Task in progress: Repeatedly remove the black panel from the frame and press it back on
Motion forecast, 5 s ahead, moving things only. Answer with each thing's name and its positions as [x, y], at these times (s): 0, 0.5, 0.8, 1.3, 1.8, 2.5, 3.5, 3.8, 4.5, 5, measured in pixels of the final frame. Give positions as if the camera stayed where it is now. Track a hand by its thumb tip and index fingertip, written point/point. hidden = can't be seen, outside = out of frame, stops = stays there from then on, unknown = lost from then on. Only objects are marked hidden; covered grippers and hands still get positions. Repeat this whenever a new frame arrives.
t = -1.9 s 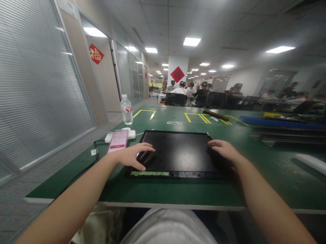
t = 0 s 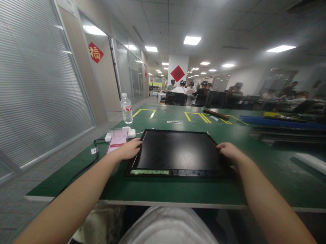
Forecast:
black frame with green circuit strip: [178, 173] [178, 173] [178, 173] [178, 173] [178, 168] stops
left hand: [140, 148]/[144, 147] [141, 148]/[145, 147] [140, 148]/[144, 147] [139, 148]/[145, 145] [143, 143]/[146, 133] [143, 142]/[143, 134] [142, 148]/[144, 138] [143, 148]/[144, 137] [146, 137]/[142, 131] [148, 140]/[148, 135]

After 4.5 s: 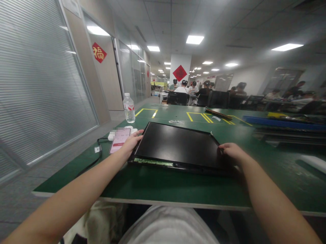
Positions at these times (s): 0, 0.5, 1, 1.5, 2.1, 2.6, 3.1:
left hand: [148, 136]/[144, 130] [151, 140]/[150, 135] [150, 137]/[149, 139] [153, 144]/[152, 140] [152, 142]/[152, 136] [151, 139]/[152, 129] [152, 139]/[151, 129]
right hand: [221, 153]/[216, 149] [220, 153]/[216, 149] [221, 153]/[217, 149] [224, 154]/[217, 148] [221, 152]/[217, 149] [218, 143]/[219, 142] [218, 143]/[218, 145]

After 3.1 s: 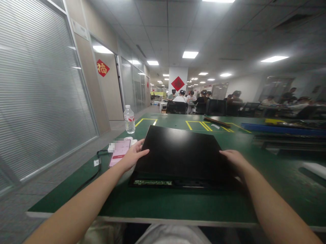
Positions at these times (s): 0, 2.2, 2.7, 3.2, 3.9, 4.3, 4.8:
black flat panel: [182, 151] hidden [234, 144] [232, 145] stops
left hand: [152, 151]/[151, 139] [153, 167]/[151, 155] stops

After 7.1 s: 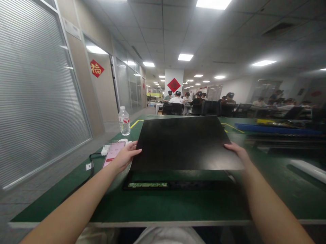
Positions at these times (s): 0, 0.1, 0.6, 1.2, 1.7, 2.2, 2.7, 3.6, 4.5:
black flat panel: [183, 143] [181, 142] [179, 139] [179, 150] [179, 154] stops
left hand: [143, 150]/[142, 142] [143, 150]/[140, 141] [142, 148]/[137, 139] [145, 155]/[142, 147] [146, 159]/[143, 152] [148, 158]/[144, 147] [147, 158]/[145, 147] stops
right hand: [223, 146]/[217, 139] [221, 147]/[216, 139] [215, 150]/[213, 142] [213, 150]/[212, 152] [213, 152]/[210, 153] [211, 151]/[211, 153] [212, 153]/[210, 150] stops

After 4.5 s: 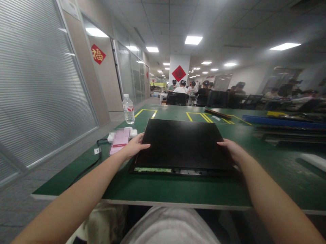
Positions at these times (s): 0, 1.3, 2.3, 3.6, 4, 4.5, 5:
left hand: [152, 146]/[151, 136] [152, 146]/[149, 135] [152, 147]/[149, 135] [150, 147]/[147, 138] [150, 147]/[147, 140] [151, 149]/[147, 144] [151, 150]/[149, 144]

